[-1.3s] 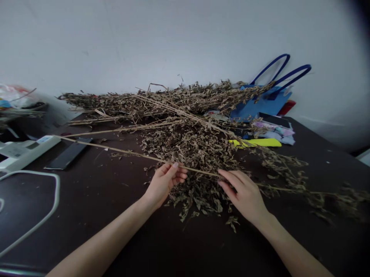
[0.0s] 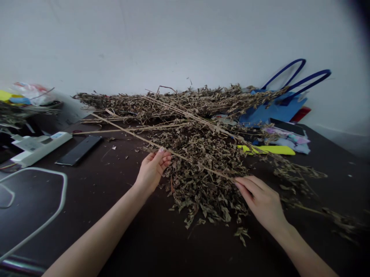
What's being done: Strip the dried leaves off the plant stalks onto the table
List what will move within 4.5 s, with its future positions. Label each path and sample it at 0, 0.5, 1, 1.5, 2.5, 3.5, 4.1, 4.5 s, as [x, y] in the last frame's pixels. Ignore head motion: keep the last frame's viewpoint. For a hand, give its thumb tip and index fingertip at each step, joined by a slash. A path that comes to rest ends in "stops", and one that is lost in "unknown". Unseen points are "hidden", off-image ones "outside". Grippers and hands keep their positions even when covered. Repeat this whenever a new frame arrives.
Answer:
long dried plant stalk: [199, 165] [200, 166] [199, 167] [201, 167] [201, 167] [201, 178] stops
left hand: [166, 150]/[166, 152] [165, 151]/[165, 152] [169, 153]/[167, 155] [168, 153]/[167, 156] [176, 168]/[182, 167] [191, 171]/[189, 176] [190, 172]/[191, 175] [188, 171]/[188, 179]
right hand: [238, 185]/[235, 181] [238, 187]/[233, 180] [238, 187]/[234, 183] [238, 186]/[235, 183] [238, 186]/[234, 184] [237, 193]/[234, 189] [236, 191]/[233, 187] [235, 192]/[231, 189]

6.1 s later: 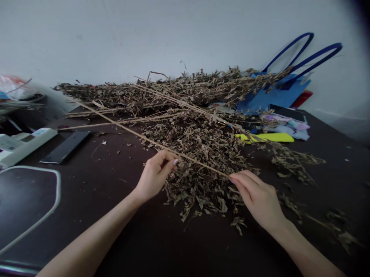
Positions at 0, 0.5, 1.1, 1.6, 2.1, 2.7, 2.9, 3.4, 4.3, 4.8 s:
long dried plant stalk: [197, 162] [197, 166] [195, 171] [195, 173] [192, 178] [191, 181] [199, 184] [187, 164] [191, 173] [189, 174]
left hand: [177, 160]/[176, 167] [183, 168]/[185, 171] [190, 175]/[189, 175] [186, 173]/[186, 176] [174, 161]/[176, 162] [177, 162]/[180, 151] [193, 185]/[198, 177] [173, 164]/[178, 162] [188, 167]/[195, 170] [193, 172]/[197, 176]
right hand: [234, 181]/[230, 179] [232, 181]/[228, 179] [230, 185]/[227, 181] [228, 186]/[225, 182] [226, 188]/[223, 184] [224, 189]/[220, 186] [225, 190]/[220, 185] [232, 179]/[230, 167] [230, 185]/[223, 180] [221, 186]/[217, 181]

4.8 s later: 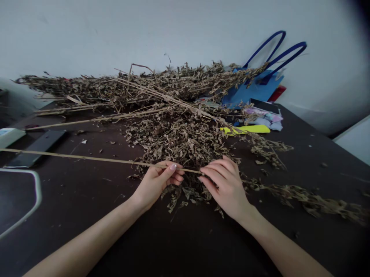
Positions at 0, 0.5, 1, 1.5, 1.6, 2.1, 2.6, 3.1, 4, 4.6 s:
long dried plant stalk: [173, 168] [173, 171] [175, 171] [176, 171] [173, 169] [160, 154] [162, 162] [162, 165] stops
left hand: [176, 166]/[181, 169] [179, 169]/[183, 172] [180, 169]/[184, 173] [178, 167]/[183, 174] [174, 164]/[180, 171] [157, 149]/[161, 153] [174, 164]/[174, 164] [177, 167]/[175, 168] [177, 167]/[176, 169] [179, 169]/[178, 171]
right hand: [204, 176]/[199, 172] [205, 176]/[200, 176] [206, 175]/[203, 181] [217, 170]/[209, 161] [220, 169]/[212, 161] [218, 167]/[215, 157] [211, 174]/[204, 171] [209, 177]/[203, 175] [213, 174]/[205, 170] [220, 168]/[212, 157]

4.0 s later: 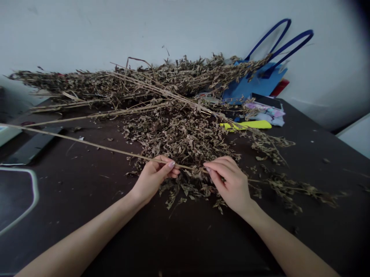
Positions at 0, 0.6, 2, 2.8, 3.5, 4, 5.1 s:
long dried plant stalk: [159, 162] [161, 163] [160, 168] [160, 165] [145, 151] [146, 150] [146, 154]
left hand: [175, 163]/[174, 165] [177, 165]/[176, 167] [185, 174]/[185, 177] [182, 169]/[182, 172] [164, 152]/[163, 156] [162, 151]/[161, 148] [169, 157]/[170, 157]
right hand: [212, 170]/[204, 166] [219, 164]/[211, 152] [208, 176]/[198, 180] [206, 184]/[199, 176] [213, 173]/[209, 155] [218, 164]/[211, 157] [208, 175]/[209, 155]

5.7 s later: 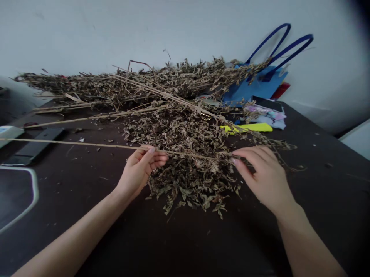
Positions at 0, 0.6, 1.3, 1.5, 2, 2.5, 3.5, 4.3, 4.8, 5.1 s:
long dried plant stalk: [142, 149] [138, 145] [148, 144] [147, 144] [144, 145] [150, 151] [150, 153] [154, 147] [160, 136] [157, 136]
left hand: [157, 149]/[157, 151] [151, 145]/[153, 148] [157, 150]/[159, 146] [158, 152]/[160, 148] [155, 148]/[155, 151] [163, 156]/[164, 157] [163, 159]/[164, 162] [165, 157]/[167, 153] [168, 161]/[169, 159] [184, 214]/[196, 202]
right hand: [236, 162]/[233, 154] [234, 168]/[231, 163] [223, 171]/[221, 169] [223, 171]/[221, 169] [225, 170]/[220, 167] [218, 176]/[218, 163] [222, 173]/[220, 175] [223, 171]/[224, 177] [231, 167]/[226, 167] [231, 167]/[226, 166]

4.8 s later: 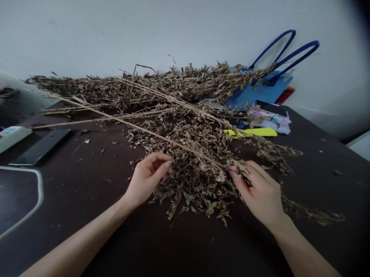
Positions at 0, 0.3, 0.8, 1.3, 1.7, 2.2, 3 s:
long dried plant stalk: [165, 139] [162, 139] [160, 139] [159, 146] [157, 153] [154, 162] [154, 161]
pile of loose dried leaves: [188, 152] [188, 154] [185, 149] [183, 145] stops
left hand: [172, 165]/[174, 163] [188, 220]/[201, 208] [199, 224]/[213, 211] [188, 200]/[188, 199] [181, 180]/[182, 176] [173, 163]/[177, 171] [174, 166]/[173, 164]
right hand: [236, 173]/[232, 172] [236, 173]/[232, 172] [236, 174]/[230, 171] [234, 175]/[229, 174] [229, 177]/[227, 180] [222, 179]/[218, 182] [222, 181]/[218, 182]

